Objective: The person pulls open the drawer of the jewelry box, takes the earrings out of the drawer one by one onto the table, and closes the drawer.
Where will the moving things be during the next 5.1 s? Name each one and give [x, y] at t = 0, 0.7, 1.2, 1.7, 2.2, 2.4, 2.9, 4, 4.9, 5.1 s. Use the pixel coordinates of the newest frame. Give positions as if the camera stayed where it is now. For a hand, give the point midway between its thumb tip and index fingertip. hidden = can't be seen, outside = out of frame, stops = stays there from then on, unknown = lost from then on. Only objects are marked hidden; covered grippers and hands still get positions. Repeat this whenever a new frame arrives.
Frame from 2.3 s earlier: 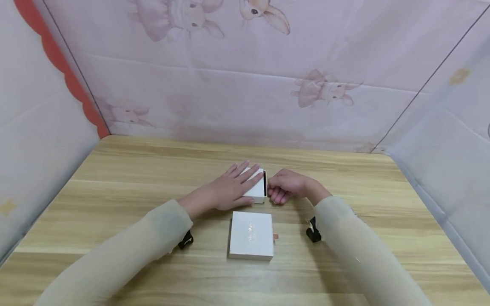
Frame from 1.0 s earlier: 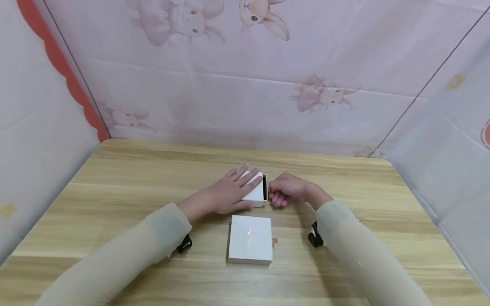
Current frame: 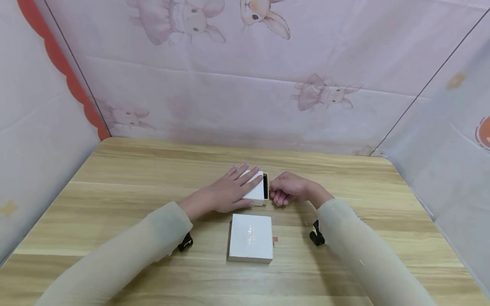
right hand: [268, 193] [269, 193] [270, 193] [270, 194] [270, 194] [272, 194] [273, 194] [275, 194] [281, 195] [282, 195]

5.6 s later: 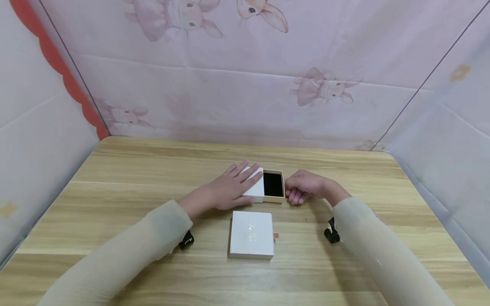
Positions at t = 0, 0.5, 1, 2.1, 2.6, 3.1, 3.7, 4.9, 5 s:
right hand: [284, 191] [287, 192] [288, 192] [290, 192] [290, 192] [290, 193] [293, 184] [266, 181] [265, 181]

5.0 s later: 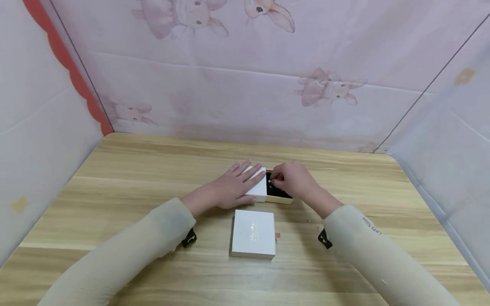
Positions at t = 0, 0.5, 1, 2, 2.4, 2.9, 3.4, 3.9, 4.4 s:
small shiny earring: [270, 180] [271, 180] [271, 180] [275, 175] [280, 172] [289, 172] [298, 176] [302, 180] [305, 182]
right hand: [268, 181] [269, 181] [269, 181] [273, 176] [279, 175] [287, 176] [296, 179] [300, 182] [303, 184]

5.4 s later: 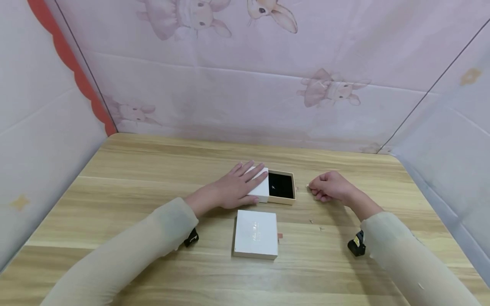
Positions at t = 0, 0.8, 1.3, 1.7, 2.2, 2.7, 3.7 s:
right hand: [307, 188] [306, 187] [292, 182] [274, 184] [270, 188] [272, 190] [274, 191]

